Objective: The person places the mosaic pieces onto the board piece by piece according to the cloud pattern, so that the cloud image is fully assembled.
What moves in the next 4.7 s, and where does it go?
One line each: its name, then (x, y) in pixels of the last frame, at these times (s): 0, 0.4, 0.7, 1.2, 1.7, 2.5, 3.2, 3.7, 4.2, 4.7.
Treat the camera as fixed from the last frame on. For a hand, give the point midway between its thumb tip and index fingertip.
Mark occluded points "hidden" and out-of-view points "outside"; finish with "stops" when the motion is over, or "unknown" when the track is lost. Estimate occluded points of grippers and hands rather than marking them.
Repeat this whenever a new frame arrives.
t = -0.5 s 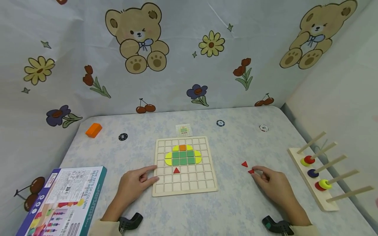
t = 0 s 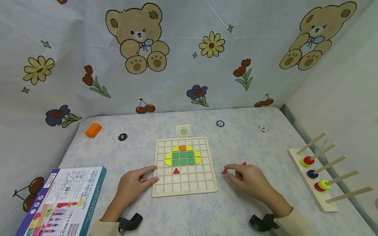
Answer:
red triangle mosaic piece: (224, 172) (194, 170) (185, 171) stops
red triangle mosaic piece: (245, 164) (245, 164) (245, 164) (245, 164) (245, 164) (244, 164) (244, 164) (242, 161) (208, 169) (191, 168)
right hand: (229, 174) (197, 172) (186, 172) (185, 171) (186, 171) (241, 160) (247, 166) (245, 163) (209, 171) (192, 169)

